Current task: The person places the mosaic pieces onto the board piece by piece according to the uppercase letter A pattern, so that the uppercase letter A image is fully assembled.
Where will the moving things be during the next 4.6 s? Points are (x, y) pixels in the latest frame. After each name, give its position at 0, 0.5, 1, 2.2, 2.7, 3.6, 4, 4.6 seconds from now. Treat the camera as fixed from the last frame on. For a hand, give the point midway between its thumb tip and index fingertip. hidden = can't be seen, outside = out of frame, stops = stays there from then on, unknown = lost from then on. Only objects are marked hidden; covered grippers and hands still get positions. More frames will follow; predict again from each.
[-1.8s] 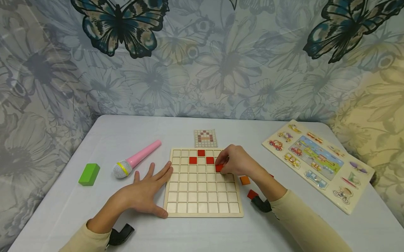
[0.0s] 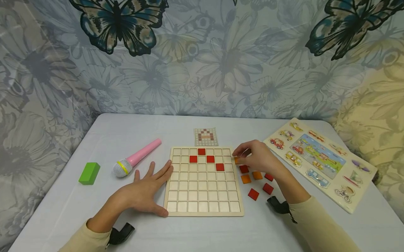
red square mosaic tile: hidden (251, 164) (252, 164) (251, 162) (250, 161) (237, 160) (230, 160) (213, 161)
right hand: (241, 159) (256, 162) (256, 165) (256, 163) (255, 162) (242, 160) (235, 160) (220, 163)

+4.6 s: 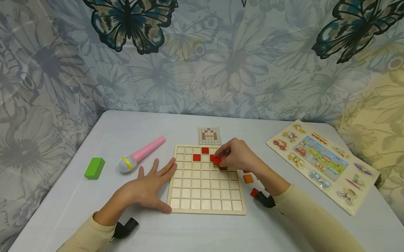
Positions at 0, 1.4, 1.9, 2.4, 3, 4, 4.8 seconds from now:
red square mosaic tile: (217, 160) (189, 165) stops
right hand: (224, 162) (195, 168) (194, 168) (195, 168) (193, 166) (222, 162) (250, 163)

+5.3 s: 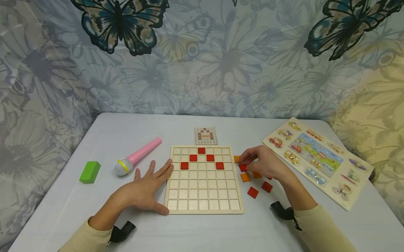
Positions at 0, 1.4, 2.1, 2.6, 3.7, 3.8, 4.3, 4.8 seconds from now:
red square mosaic tile: (243, 167) (243, 167) (243, 166) (242, 166) (226, 172) (225, 172) (222, 174) (221, 174)
right hand: (249, 167) (250, 169) (249, 167) (247, 167) (232, 173) (231, 173) (228, 175) (228, 175)

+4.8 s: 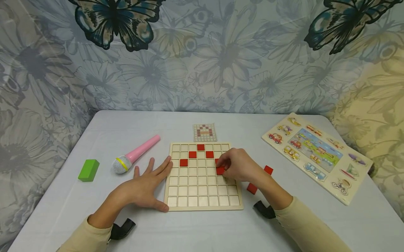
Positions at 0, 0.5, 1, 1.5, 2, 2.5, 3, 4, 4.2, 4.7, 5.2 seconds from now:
right hand: (227, 172) (227, 172) (228, 172) (232, 172) (242, 169) (255, 167) (266, 168) (274, 172) stops

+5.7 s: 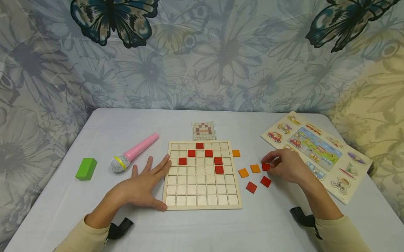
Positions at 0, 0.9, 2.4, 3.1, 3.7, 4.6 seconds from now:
red square mosaic tile: (266, 167) (260, 164) (219, 164) (203, 167) (191, 168) (182, 169)
right hand: (271, 168) (265, 166) (224, 165) (208, 171) (198, 171) (189, 172)

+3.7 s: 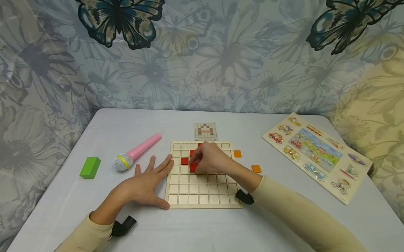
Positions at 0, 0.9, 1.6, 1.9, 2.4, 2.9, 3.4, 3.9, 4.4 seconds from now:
red square mosaic tile: (193, 167) (184, 168) stops
right hand: (200, 170) (191, 171) (190, 171) (191, 170) (201, 169) (219, 168) (238, 174) (251, 183) (258, 188)

